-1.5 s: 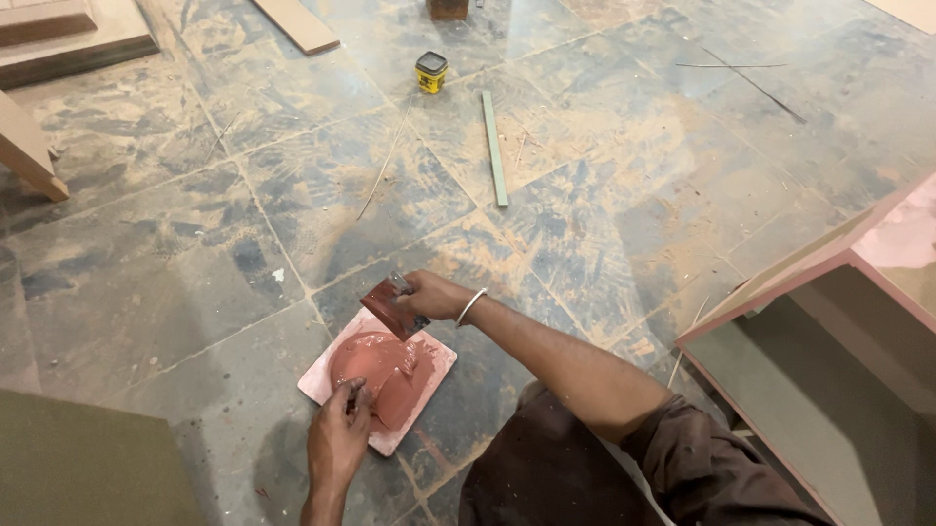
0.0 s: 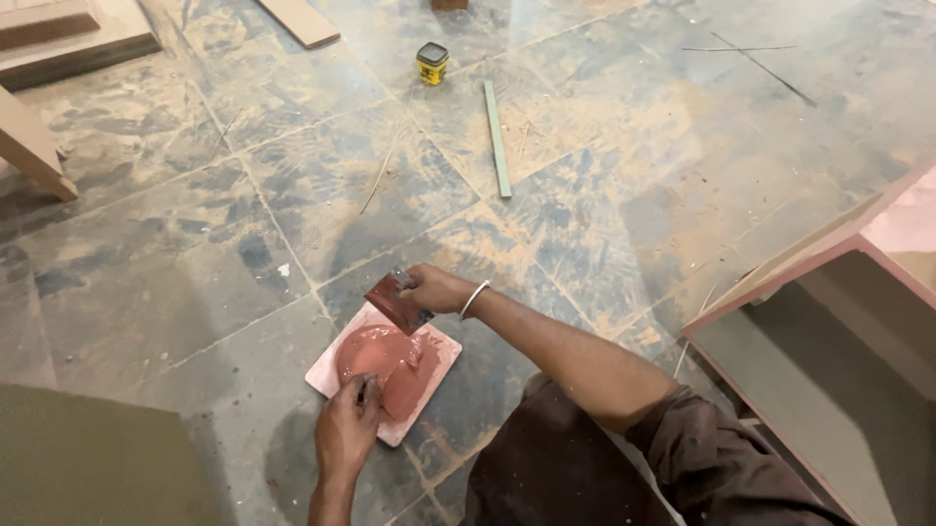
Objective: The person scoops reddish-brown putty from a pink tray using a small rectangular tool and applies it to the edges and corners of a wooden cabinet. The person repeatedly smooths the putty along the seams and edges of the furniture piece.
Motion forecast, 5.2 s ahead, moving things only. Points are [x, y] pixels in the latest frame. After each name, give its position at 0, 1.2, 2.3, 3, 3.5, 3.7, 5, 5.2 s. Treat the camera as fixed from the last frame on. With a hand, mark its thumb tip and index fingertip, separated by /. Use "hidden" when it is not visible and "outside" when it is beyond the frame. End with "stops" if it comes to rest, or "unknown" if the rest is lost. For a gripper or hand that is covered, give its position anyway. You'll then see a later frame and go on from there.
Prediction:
small rectangular putty scraper: [398, 302] [414, 308] [413, 313] [418, 321] [415, 322] [420, 330] [434, 455] [426, 498]
left hand: [376, 383]/[372, 380] [366, 398]/[354, 317] [372, 392]/[361, 329] [342, 385]/[351, 356] [374, 393]/[370, 381] [373, 397]/[369, 381] outside outside
right hand: [400, 300]/[405, 304] [418, 305]/[418, 305] [417, 311]/[421, 316] [423, 318]/[426, 320] [421, 319]/[425, 322] [425, 327]/[430, 328] [440, 463]/[434, 453] [431, 504]/[427, 504]

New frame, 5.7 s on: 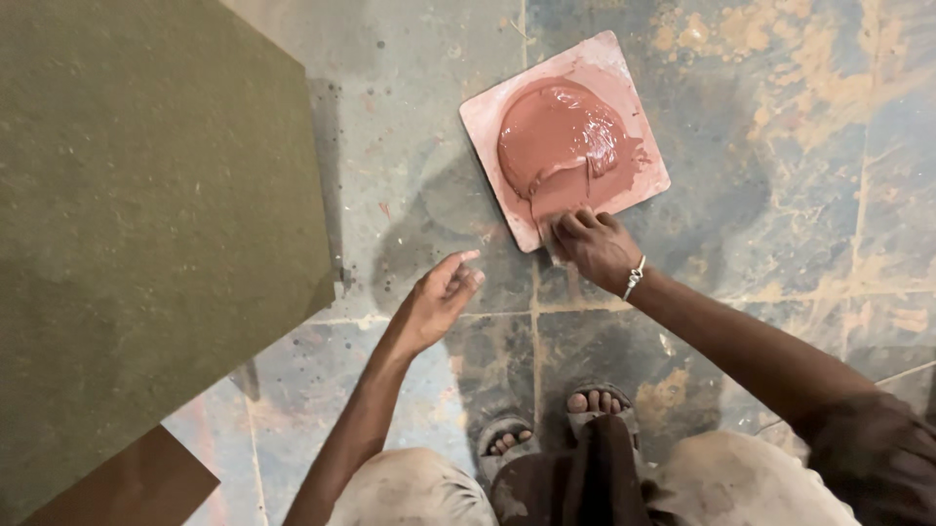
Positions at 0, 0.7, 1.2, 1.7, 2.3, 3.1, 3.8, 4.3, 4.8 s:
small rectangular putty scraper: [556, 238] [547, 229] [561, 256] [439, 165] [385, 161] [380, 149] [377, 119] [373, 133] [351, 94]
left hand: [478, 277]/[475, 255] [474, 286]/[473, 265] [455, 271]/[440, 245] [400, 211]/[393, 188] [333, 203]/[309, 161] [333, 200]/[297, 156] [340, 191]/[307, 148] [339, 187]/[307, 144] [348, 191]/[310, 143]
right hand: [565, 250]/[548, 229] [560, 239]/[555, 231] [578, 263]/[568, 254] [445, 178]/[438, 158] [391, 168]/[386, 172] [386, 139]/[381, 148] [382, 132]/[381, 118] [375, 127]/[373, 140] [355, 86]/[344, 82]

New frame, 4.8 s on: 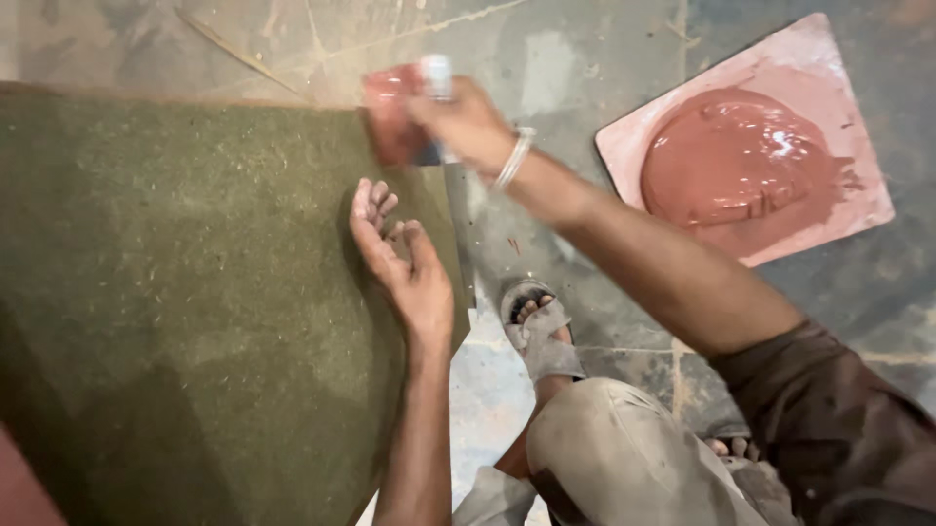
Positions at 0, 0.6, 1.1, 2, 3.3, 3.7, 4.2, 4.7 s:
small rectangular putty scraper: [405, 114] [610, 237] [643, 274] [354, 132] [361, 147] [305, 88] [274, 105] [344, 97]
left hand: [411, 229]/[368, 185] [541, 205]/[532, 173] [535, 214]/[524, 187] [328, 245]/[324, 223] [314, 254]/[301, 221] [341, 260]/[314, 221] [340, 265]/[302, 225] [329, 270]/[281, 230]
right hand: [409, 105]/[397, 101] [639, 256]/[623, 231] [657, 285]/[641, 263] [373, 168]/[350, 121] [381, 173]/[372, 146] [301, 67]/[302, 88] [311, 150]/[291, 105] [340, 81]/[340, 96]

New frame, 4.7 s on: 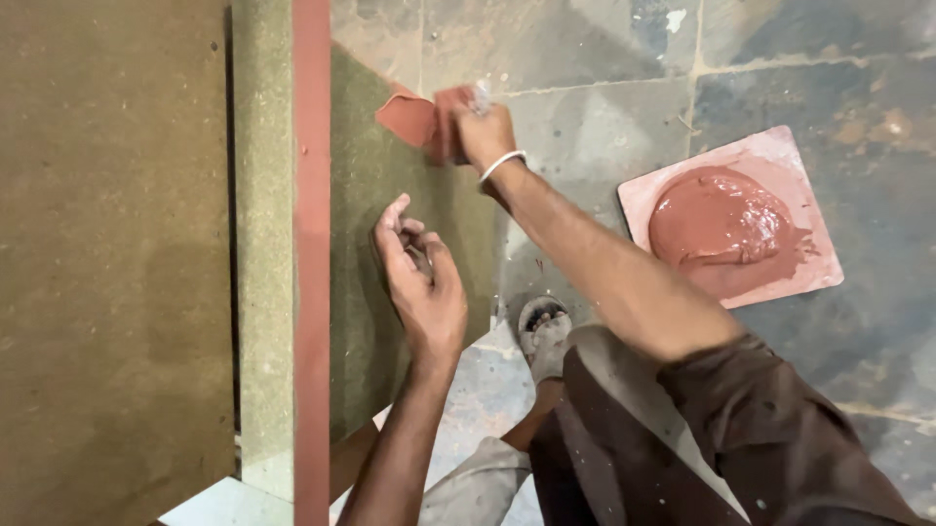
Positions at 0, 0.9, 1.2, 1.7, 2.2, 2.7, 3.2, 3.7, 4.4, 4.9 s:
small rectangular putty scraper: [456, 123] [326, 89] [346, 69] [396, 124] [336, 54] [296, 56] [414, 131] [463, 136] [329, 104] [350, 40]
left hand: [432, 244]/[405, 204] [430, 252]/[395, 217] [422, 251]/[392, 216] [420, 240]/[391, 213] [425, 244]/[400, 218] [426, 246]/[407, 218] [417, 245]/[394, 215] [423, 241]/[398, 210] [393, 264]/[378, 238] [406, 266]/[380, 240]
right hand: [457, 109]/[452, 122] [363, 108]/[322, 73] [377, 86]/[338, 46] [414, 136]/[381, 110] [351, 75]/[329, 20] [345, 85]/[301, 55] [423, 158]/[418, 114] [463, 122]/[449, 134] [346, 127]/[326, 84] [355, 73]/[356, 83]

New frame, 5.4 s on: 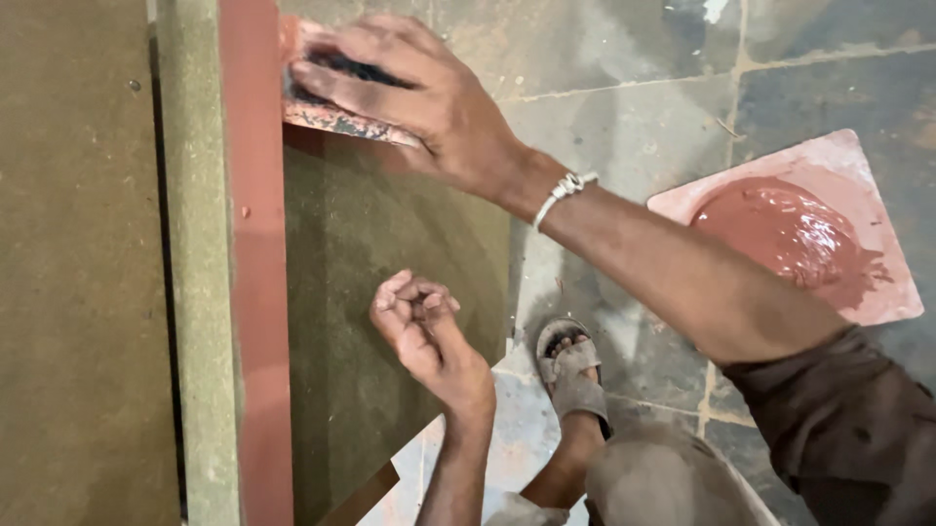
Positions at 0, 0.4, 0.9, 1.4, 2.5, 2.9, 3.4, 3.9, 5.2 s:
small rectangular putty scraper: [339, 91] [366, 59] [418, 139] [421, 206] [741, 264] [700, 281] [723, 278] [699, 281] [496, 266]
left hand: [435, 297]/[406, 275] [437, 293]/[413, 273] [439, 289]/[418, 267] [433, 291]/[410, 268] [480, 308]/[457, 267] [514, 309]/[496, 271] [492, 309]/[474, 258] [487, 294]/[466, 258] [511, 314]/[508, 288]
right hand: [364, 110]/[322, 77] [383, 78]/[360, 35] [432, 149]/[395, 139] [436, 232]/[415, 186] [744, 271]/[731, 268] [701, 292]/[694, 289] [750, 289]/[742, 274] [709, 292]/[697, 283] [514, 268]/[496, 241]

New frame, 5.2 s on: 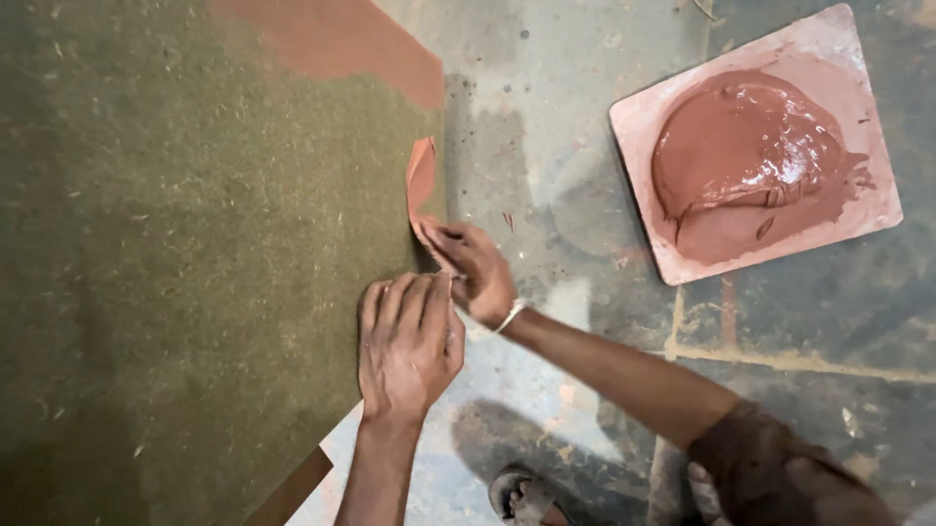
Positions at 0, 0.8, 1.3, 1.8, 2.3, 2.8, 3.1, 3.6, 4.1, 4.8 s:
small rectangular putty scraper: [437, 245] [461, 205] [476, 192] [477, 264] [484, 250] [506, 282] [491, 278] [484, 270] [487, 251] [478, 267]
left hand: [445, 304]/[442, 274] [460, 328]/[458, 299] [462, 327]/[461, 297] [447, 325]/[440, 289] [438, 326]/[438, 284] [437, 321]/[442, 276] [437, 325]/[443, 277] [432, 324]/[437, 278] [433, 319]/[439, 272] [431, 325]/[433, 278]
right hand: [457, 248]/[436, 218] [484, 241]/[461, 196] [478, 206]/[469, 188] [486, 286]/[474, 253] [486, 254]/[472, 245] [515, 286]/[499, 273] [493, 281]/[482, 265] [481, 288]/[485, 260] [494, 263]/[485, 247] [478, 278]/[466, 277]

